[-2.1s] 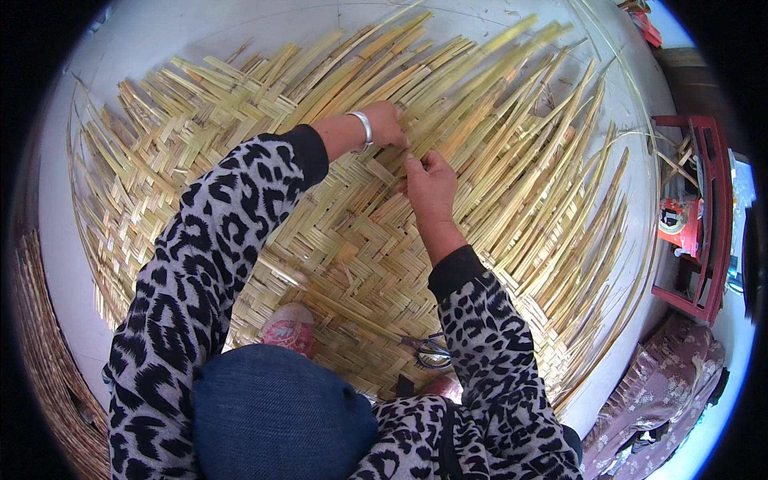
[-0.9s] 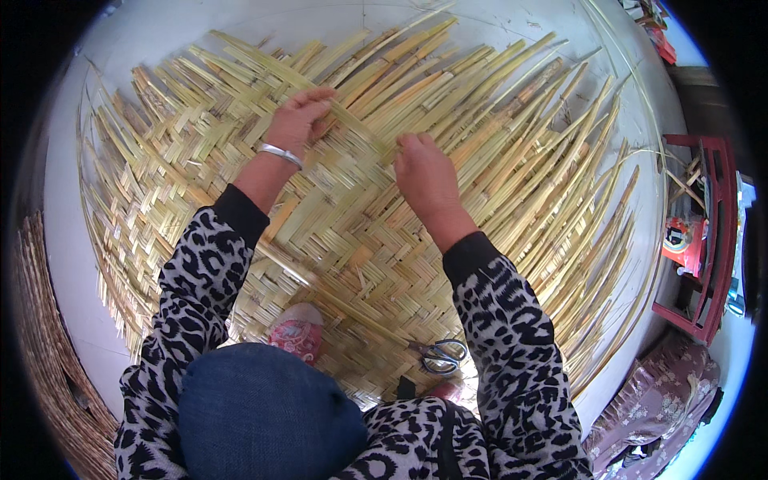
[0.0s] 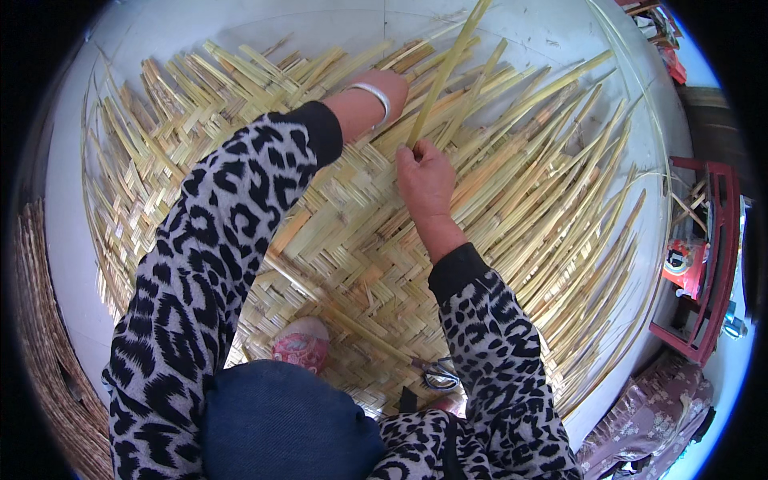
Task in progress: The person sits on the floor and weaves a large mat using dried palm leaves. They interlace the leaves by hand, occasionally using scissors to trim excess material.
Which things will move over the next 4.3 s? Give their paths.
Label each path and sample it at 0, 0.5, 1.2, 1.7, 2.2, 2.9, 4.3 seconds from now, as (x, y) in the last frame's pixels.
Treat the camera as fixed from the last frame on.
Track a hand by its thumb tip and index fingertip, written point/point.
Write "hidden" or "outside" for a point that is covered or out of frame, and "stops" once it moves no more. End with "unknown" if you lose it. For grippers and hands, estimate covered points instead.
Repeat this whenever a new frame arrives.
yellow-green palm strip: (446, 72) (470, 76) (460, 76) (322, 78) (300, 77) (381, 36) (310, 98)
left hand: (397, 105)/(390, 99) (436, 102)/(421, 96) (423, 117)/(419, 102) (338, 84)/(341, 79) (289, 63)/(295, 58) (349, 95)/(345, 83) (306, 81)/(306, 73)
right hand: (404, 148)/(407, 153) (408, 151)/(409, 160) (401, 153)/(406, 155) (394, 155)/(399, 154) (345, 109)/(351, 103) (351, 96)/(359, 104) (338, 140)/(338, 117)

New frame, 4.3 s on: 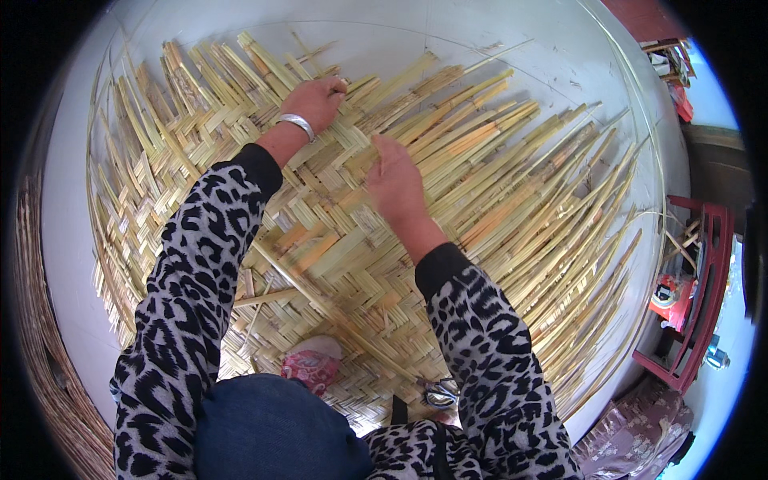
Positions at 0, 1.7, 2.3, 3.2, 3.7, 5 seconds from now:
narrow pale palm strip: (294, 282) (310, 261) (568, 369) (469, 407) (428, 433) (428, 433)
left hand: (340, 96)/(341, 86) (304, 162)/(315, 155) (506, 323)/(495, 316) (412, 244)/(403, 237) (428, 251)/(428, 238) (406, 296)/(405, 289)
right hand: (372, 165)/(373, 141) (387, 344)/(400, 326) (625, 456)/(624, 446) (510, 451)/(503, 444) (481, 476)/(477, 475) outside

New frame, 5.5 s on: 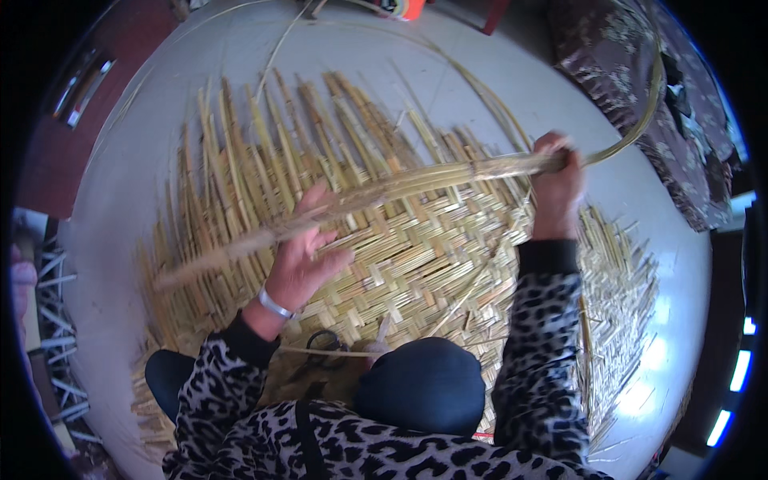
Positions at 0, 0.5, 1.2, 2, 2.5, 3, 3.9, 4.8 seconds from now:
long wide brownish palm strip: (462, 173) (328, 222) (450, 188) (514, 194) (539, 227) stops
left hand: (339, 250)/(322, 200) (241, 229)/(246, 219) (335, 341)/(330, 316) (325, 358)/(323, 354) (296, 353)/(296, 347) (306, 348)/(302, 343) (305, 347)/(301, 341) (313, 343)/(310, 339)
right hand: (575, 147)/(569, 145) (440, 194)/(430, 192) (602, 16)/(588, 19) (530, 251)/(531, 252) (563, 268)/(569, 266) (561, 270)/(567, 266) (570, 268)/(572, 265) (568, 255)/(567, 260)

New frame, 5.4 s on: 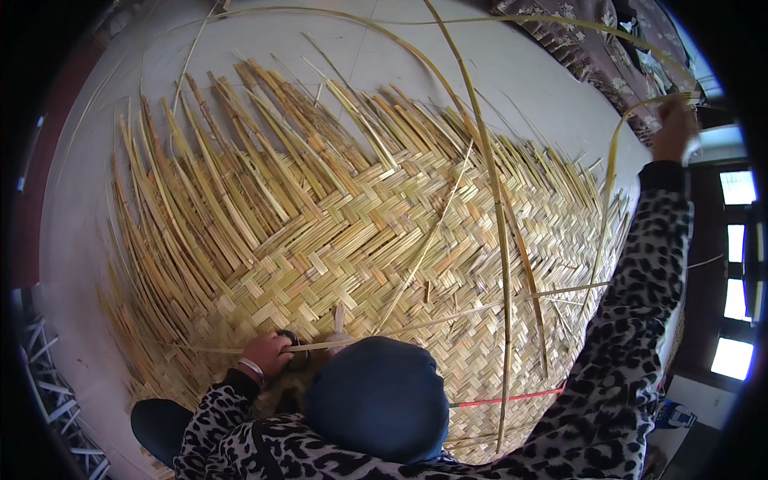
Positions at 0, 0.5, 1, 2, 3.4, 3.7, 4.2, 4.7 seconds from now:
long yellow palm strip: (666, 98) (224, 122) (119, 190) (228, 276) (256, 176) (234, 201) (228, 210) (227, 213)
left hand: (292, 354)/(288, 344) (155, 180)/(289, 158) unknown
right hand: (662, 99)/(664, 99) outside (258, 147)/(250, 148) (306, 205)/(302, 221) (254, 183)/(258, 183) (239, 216)/(244, 216) (235, 224)/(242, 222) (229, 212)/(232, 222)

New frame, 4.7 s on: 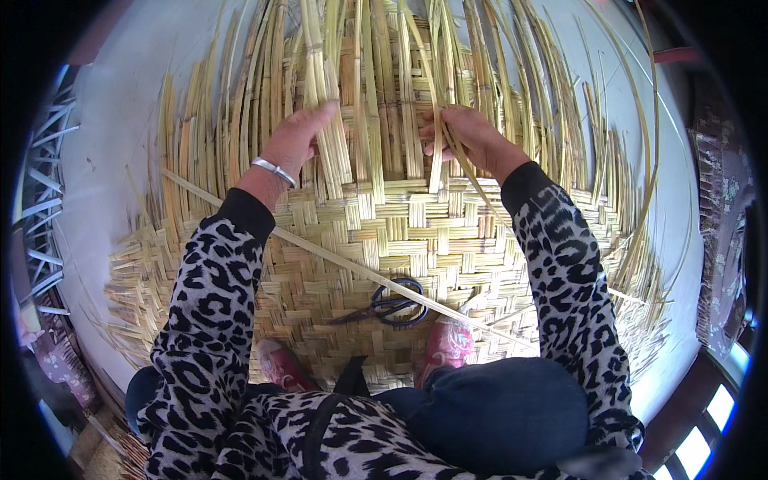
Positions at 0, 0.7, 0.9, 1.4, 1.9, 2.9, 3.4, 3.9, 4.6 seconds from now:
long yellow palm strip: (437, 108) (409, 120) (385, 105) (374, 172) (362, 170) (375, 168) (383, 171) (381, 173) (373, 177)
left hand: (328, 104)/(332, 119) (366, 64)/(378, 59) (292, 59)/(305, 53) (281, 177)/(282, 179) (282, 170)/(289, 176) (305, 173)/(292, 166) (324, 170)/(303, 171) (322, 183)/(305, 172) (269, 283)/(260, 272)
right hand: (439, 109)/(427, 120) (412, 137)/(394, 132) (421, 133)/(411, 129) (445, 166)/(451, 171) (452, 157)/(462, 164) (442, 159)/(453, 157) (440, 164)/(450, 162) (439, 169)/(448, 165) (426, 270)/(423, 267)

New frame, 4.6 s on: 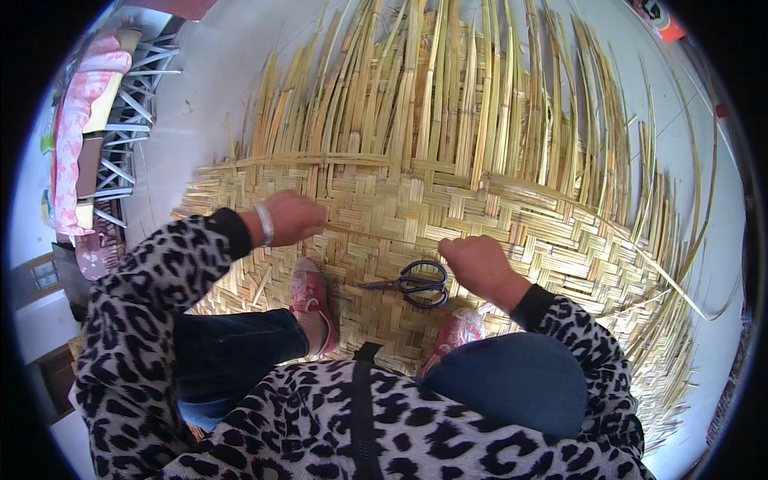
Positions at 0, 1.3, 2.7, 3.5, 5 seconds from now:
narrow pale palm strip: (384, 236) (345, 214) stops
long yellow palm strip: (426, 168) (366, 160) (416, 118) (362, 131) (333, 119)
left hand: (319, 231)/(314, 220) (340, 129)/(343, 129) (352, 97)/(370, 111) (298, 108)/(307, 96) (307, 132)/(307, 129)
right hand: (455, 260)/(452, 256) (372, 166)/(380, 159) (388, 154)/(398, 154) (384, 158)/(389, 151) (310, 146)/(323, 149)

